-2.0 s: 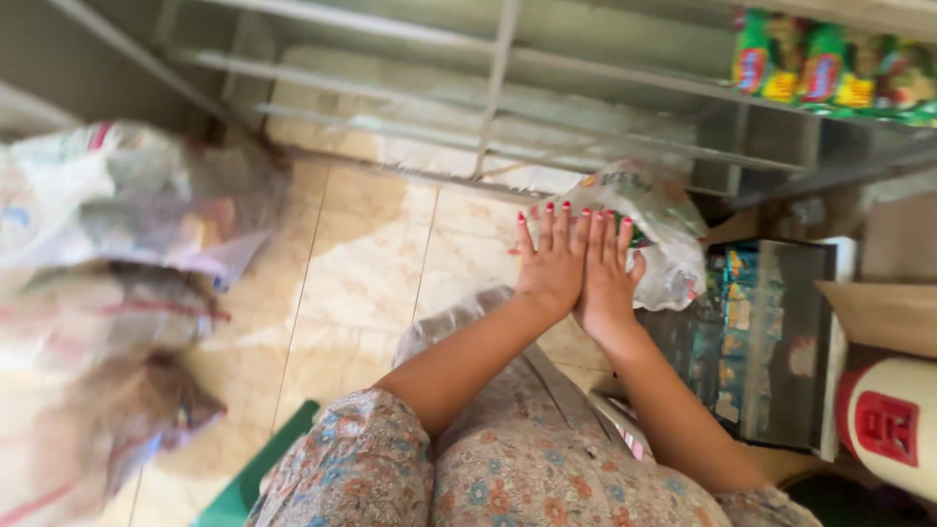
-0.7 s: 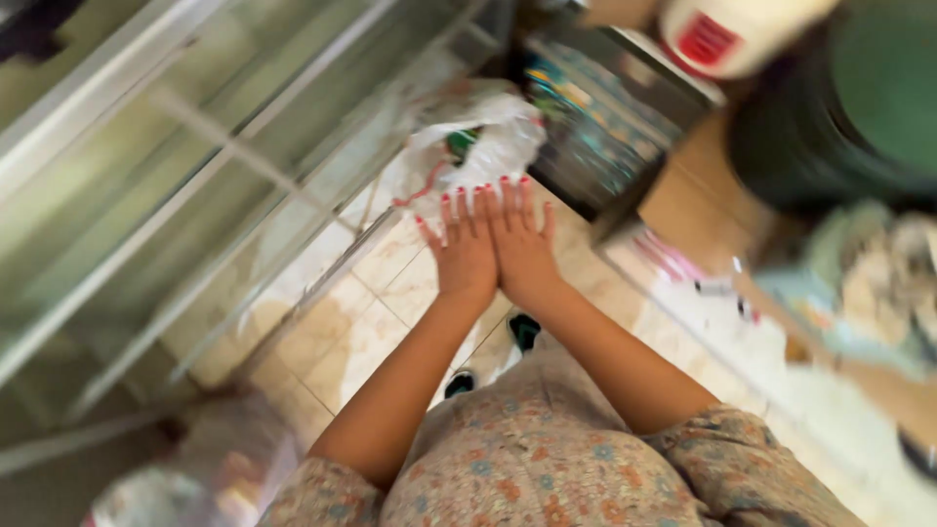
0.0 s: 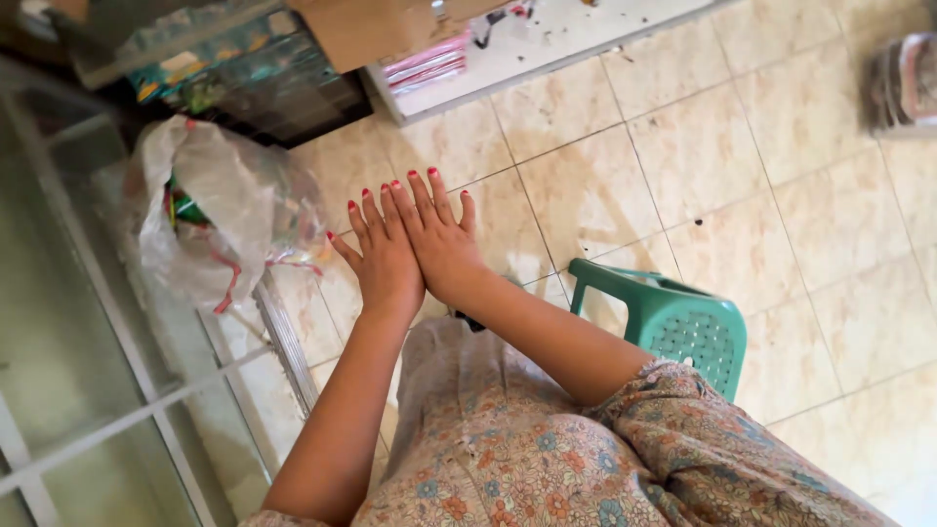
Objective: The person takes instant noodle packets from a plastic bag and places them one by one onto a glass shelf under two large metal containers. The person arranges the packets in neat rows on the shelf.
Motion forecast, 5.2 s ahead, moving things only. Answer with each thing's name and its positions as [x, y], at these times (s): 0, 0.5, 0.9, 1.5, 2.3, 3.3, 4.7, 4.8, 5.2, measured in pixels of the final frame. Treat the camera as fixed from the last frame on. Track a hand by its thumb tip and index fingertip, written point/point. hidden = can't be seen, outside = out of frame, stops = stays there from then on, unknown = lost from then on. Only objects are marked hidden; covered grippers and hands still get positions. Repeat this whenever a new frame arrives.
left hand: [406, 235]/[382, 190] [416, 267]/[398, 218] [404, 284]/[383, 236] [374, 302]/[346, 261] [347, 302]/[303, 269] [295, 288]/[248, 254] [301, 251]/[238, 226] [307, 253]/[244, 223] [297, 242]/[239, 211]
right hand: [411, 243]/[398, 187] [428, 271]/[415, 215] [415, 296]/[400, 235] [391, 319]/[360, 259] [362, 315]/[319, 267] [313, 305]/[268, 257] [319, 259]/[259, 223] [321, 262]/[260, 222] [317, 254]/[260, 209]

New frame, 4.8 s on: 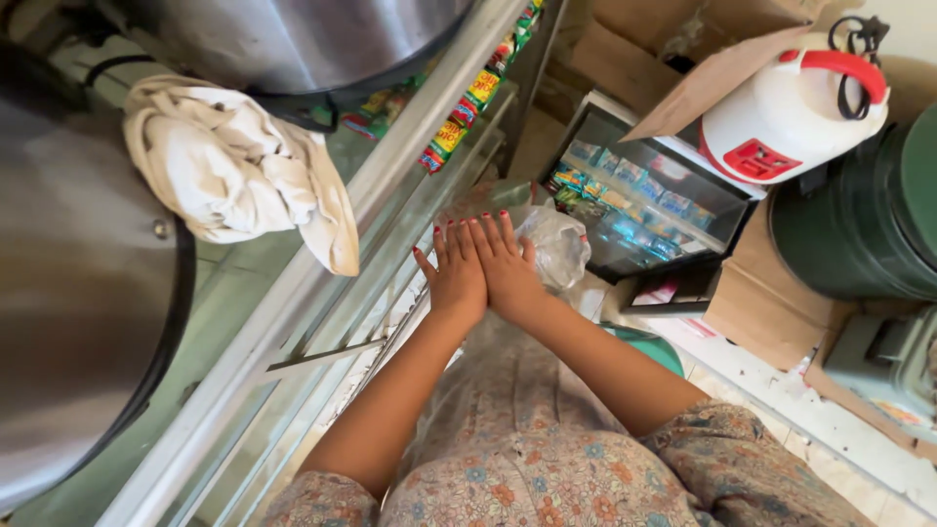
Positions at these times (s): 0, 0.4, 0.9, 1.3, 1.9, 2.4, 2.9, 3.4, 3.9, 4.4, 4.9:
translucent white plastic bag: [534, 246] [534, 246] [534, 246] [534, 246] [323, 329] [343, 337] [378, 328] [394, 326] [393, 323] [420, 320] [420, 320]
green instant noodle packet: hidden hidden hidden hidden hidden [401, 295] [394, 297] [408, 316] [403, 321] [371, 307] [341, 286]
left hand: [475, 264]/[461, 223] [475, 255]/[464, 216] [471, 254]/[456, 214] [455, 267]/[432, 236] [381, 289]/[386, 289] [386, 319]/[369, 288] [367, 323]/[350, 293] [402, 335]/[399, 326] [406, 337]/[403, 327] [361, 327]/[350, 307] [353, 275]/[324, 253]
right hand: [478, 273]/[472, 223] [479, 268]/[478, 217] [474, 272]/[469, 215] [461, 281]/[438, 233] [419, 255]/[394, 236] [415, 266]/[400, 253] [417, 286]/[408, 281] [435, 318]/[434, 314] [433, 318]/[416, 299] [417, 284]/[422, 263] [396, 274]/[397, 230]

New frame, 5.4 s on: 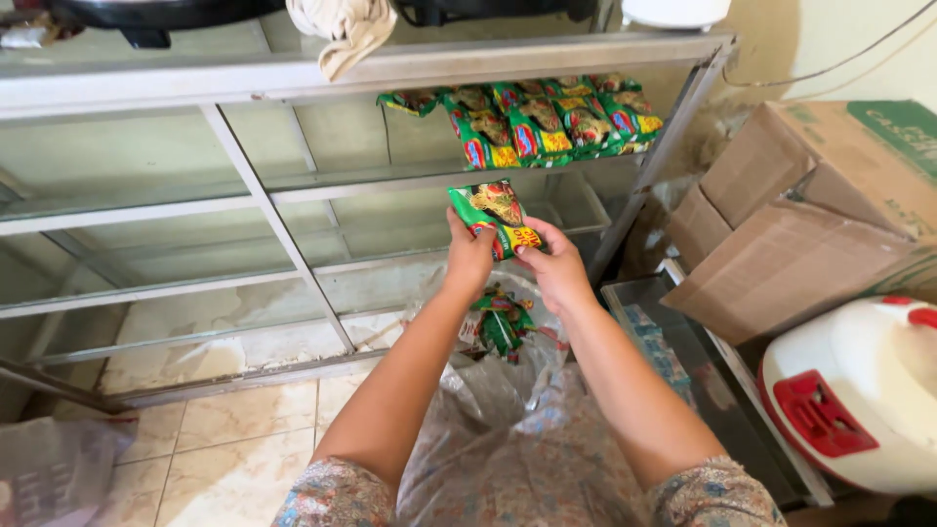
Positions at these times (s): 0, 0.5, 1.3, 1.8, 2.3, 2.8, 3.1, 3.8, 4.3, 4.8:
green instant noodle packet: [495, 218] [488, 147] [477, 148] [470, 150] [492, 161] [523, 187] [530, 212] [527, 216] [527, 224] [508, 153]
left hand: [488, 225]/[456, 203] [488, 166]/[457, 142] [482, 165]/[457, 142] [475, 173]/[448, 148] [498, 200]/[484, 187] [539, 234]/[525, 203] [543, 253]/[529, 221] [539, 250]/[513, 208] [531, 255]/[513, 233] [520, 196]/[498, 169]
right hand: [519, 248]/[523, 219] [509, 189]/[519, 156] [493, 183]/[502, 149] [486, 188]/[494, 150] [512, 212]/[518, 182] [544, 235]/[550, 203] [553, 258]/[552, 231] [545, 255]/[552, 240] [537, 240]/[547, 223] [525, 201]/[532, 156]

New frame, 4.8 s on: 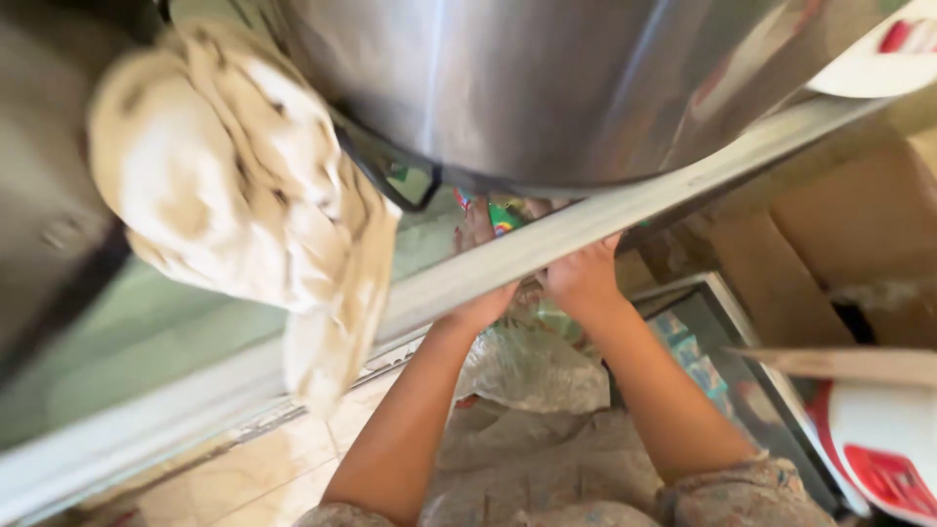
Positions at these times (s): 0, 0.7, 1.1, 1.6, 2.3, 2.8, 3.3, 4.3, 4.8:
translucent white plastic bag: [534, 366] [534, 366] [534, 366] [534, 366] [534, 366] [534, 366] [534, 366] [492, 340] [494, 334]
green instant noodle packet: [507, 220] [506, 214] [505, 216] [497, 214] [495, 196] [508, 203] [498, 209] [499, 196] [499, 196]
left hand: [518, 248]/[487, 205] [512, 194]/[454, 138] [511, 240]/[449, 147] [504, 215]/[452, 150] [477, 196]/[431, 128] [474, 125]/[439, 108] [485, 130]/[465, 113] [493, 364]/[485, 343] [453, 334]/[455, 291]
right hand: [526, 259]/[536, 205] [506, 222]/[500, 160] [525, 219]/[512, 178] [517, 222]/[510, 168] [524, 216]/[520, 172] [528, 213]/[514, 183] [522, 218]/[522, 176] [511, 350]/[512, 348] [513, 318]/[502, 289]

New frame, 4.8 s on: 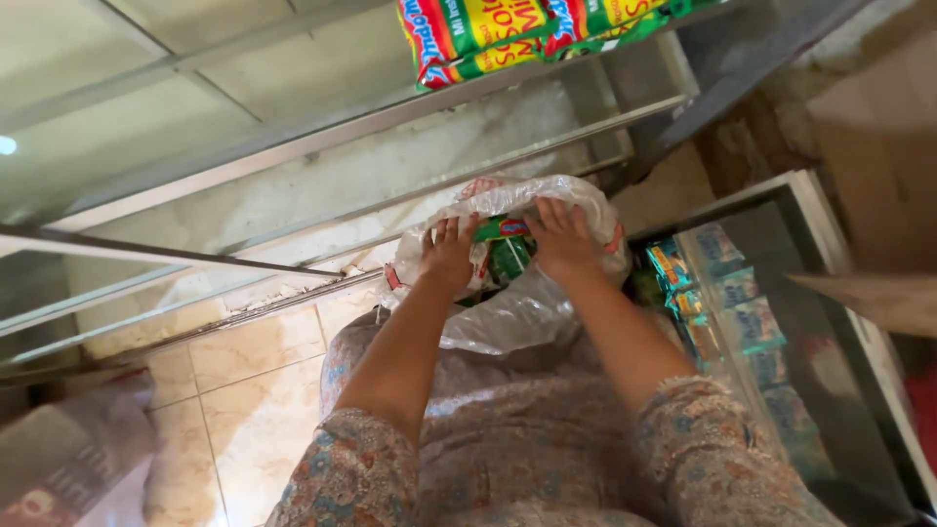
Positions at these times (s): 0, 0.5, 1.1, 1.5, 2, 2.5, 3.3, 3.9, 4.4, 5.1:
translucent white plastic bag: [512, 266] [512, 269] [506, 285] [523, 300] [523, 300] [523, 300] [523, 300] [523, 300] [523, 300] [499, 273]
green instant noodle packet: [505, 246] [505, 246] [504, 268] [527, 260] [561, 215] [496, 88] outside outside [366, 5] [366, 5]
left hand: [468, 265]/[472, 215] [484, 292]/[477, 235] [501, 251]/[501, 254] [511, 248]/[518, 229] [516, 199]/[513, 174] [517, 163]/[425, 94] [456, 83]/[410, 23] [491, 100]/[461, 23] [515, 158]/[515, 109] [489, 264]/[495, 253]
right hand: [540, 249]/[529, 215] [522, 274]/[533, 257] [511, 265]/[510, 262] [543, 253]/[552, 230] [609, 177]/[618, 168] [556, 103]/[568, 92] [502, 69]/[510, 54] [508, 96]/[502, 46] [529, 134]/[539, 99] [525, 279]/[516, 253]

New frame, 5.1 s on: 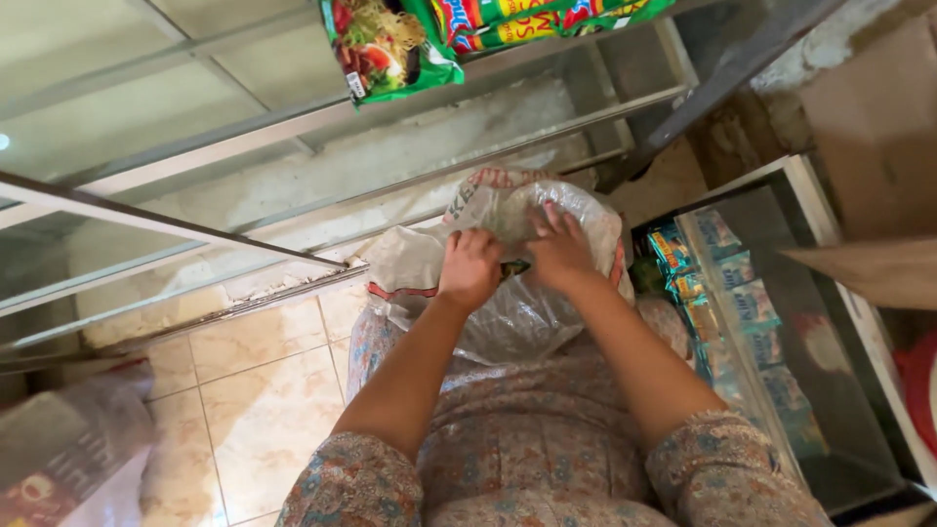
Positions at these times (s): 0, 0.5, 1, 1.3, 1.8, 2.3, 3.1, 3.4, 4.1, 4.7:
translucent white plastic bag: [505, 271] [503, 271] [507, 266] [504, 272] [507, 264] [506, 272] [520, 301] stops
green instant noodle packet: hidden [505, 250] [505, 250] [506, 255] [501, 250] [501, 253] [505, 192] [488, 135] [469, 92] [455, 36]
left hand: [495, 263]/[501, 252] [478, 254]/[474, 230] [481, 235]/[478, 225] [483, 250]/[483, 251] [482, 255]/[478, 247] [501, 270]/[493, 264] [474, 189]/[489, 176] [487, 153]/[453, 106] [482, 160]/[421, 76] [476, 97]/[419, 50]
right hand: [530, 277]/[521, 252] [530, 250]/[522, 212] [542, 242]/[525, 213] [539, 244]/[524, 217] [531, 261]/[518, 237] [523, 253]/[522, 238] [538, 244]/[507, 201] [535, 188]/[502, 141] [518, 142]/[480, 95] [501, 95]/[494, 56]

